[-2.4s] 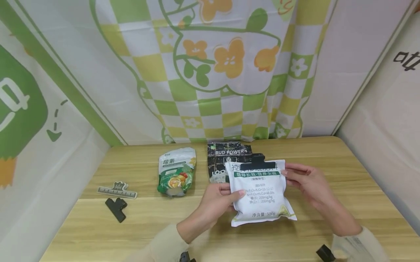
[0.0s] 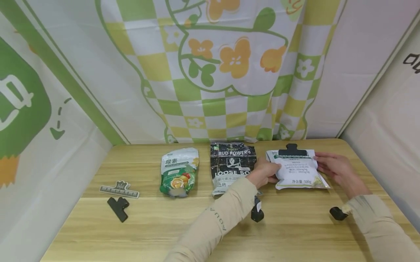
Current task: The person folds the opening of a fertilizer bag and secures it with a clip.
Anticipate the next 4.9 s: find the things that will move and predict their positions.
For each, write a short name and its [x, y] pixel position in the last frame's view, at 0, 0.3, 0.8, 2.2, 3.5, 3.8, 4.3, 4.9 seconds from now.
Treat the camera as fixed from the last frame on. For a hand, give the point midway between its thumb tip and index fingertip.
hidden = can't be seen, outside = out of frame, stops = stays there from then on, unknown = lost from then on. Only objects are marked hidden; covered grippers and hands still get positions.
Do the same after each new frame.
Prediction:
left hand: [270, 165] [268, 165] [260, 161] [209, 146] [210, 160] [208, 160] [211, 161] [211, 163]
right hand: [304, 155] [305, 155] [311, 153] [274, 151] [242, 170] [244, 170] stops

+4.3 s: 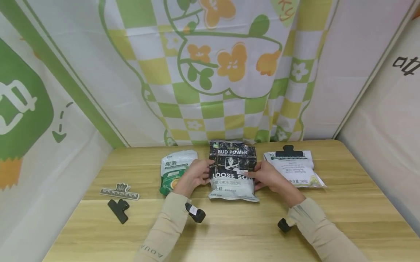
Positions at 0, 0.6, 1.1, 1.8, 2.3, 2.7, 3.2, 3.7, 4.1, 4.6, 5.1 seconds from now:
black and white Loose Soil bag: [233, 171] [233, 172] [235, 174] [239, 185] [239, 194] [236, 202] [234, 203] [234, 200] [233, 200] [234, 197] [234, 195]
left hand: [210, 162] [210, 165] [211, 166] [214, 177] [210, 191] [204, 198] [204, 200] [208, 192] [209, 186] stops
right hand: [243, 173] [244, 173] [248, 175] [250, 179] [251, 193] [252, 200] [251, 202] [246, 192] [246, 187] stops

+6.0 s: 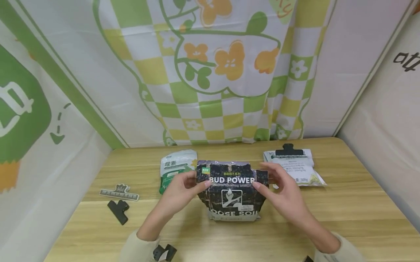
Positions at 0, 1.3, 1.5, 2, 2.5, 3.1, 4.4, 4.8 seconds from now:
black and white Loose Soil bag: [232, 194] [232, 200] [233, 203] [232, 203] [232, 202] [232, 201] [227, 215] [227, 215]
left hand: [201, 182] [206, 183] [208, 189] [207, 192] [206, 192] [206, 190] [201, 195] [199, 195]
right hand: [248, 177] [245, 190] [246, 190] [249, 191] [252, 188] [254, 187] [244, 194] [245, 195]

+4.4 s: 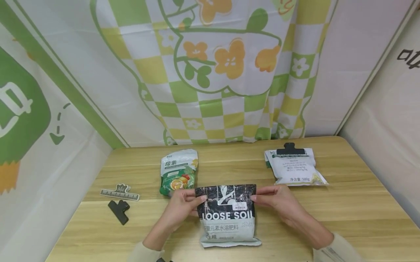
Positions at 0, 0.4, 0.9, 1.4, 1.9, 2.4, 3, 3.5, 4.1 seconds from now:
left hand: [201, 195] [200, 195] [196, 194] [187, 187] [171, 173] [147, 170] [130, 172] [125, 179] [125, 185]

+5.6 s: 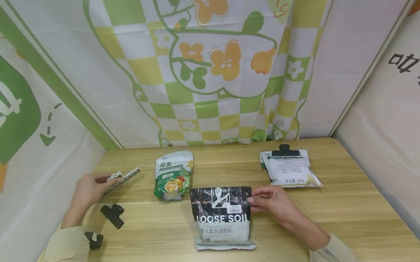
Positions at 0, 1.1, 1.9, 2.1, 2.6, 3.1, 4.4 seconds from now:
piano-key patterned clip: [121, 180] [159, 171] [173, 176] [178, 176] [197, 174] [207, 177] [218, 191]
left hand: [115, 177] [151, 166] [168, 170] [173, 169] [188, 171] [200, 174] [215, 184]

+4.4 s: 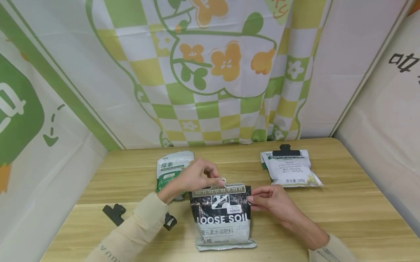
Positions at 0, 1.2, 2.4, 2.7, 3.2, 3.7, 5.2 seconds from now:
black and white Loose Soil bag: [222, 218] [223, 221] [225, 221] [225, 221] [224, 221] [224, 221] [229, 196]
piano-key patterned clip: [219, 190] [221, 194] [223, 193] [223, 193] [222, 193] [222, 193] [229, 169]
left hand: [216, 184] [218, 187] [210, 184] [194, 190] [192, 209] [196, 222] [206, 195]
right hand: [242, 196] [242, 196] [239, 194] [239, 194] [240, 195] [240, 194] [244, 172]

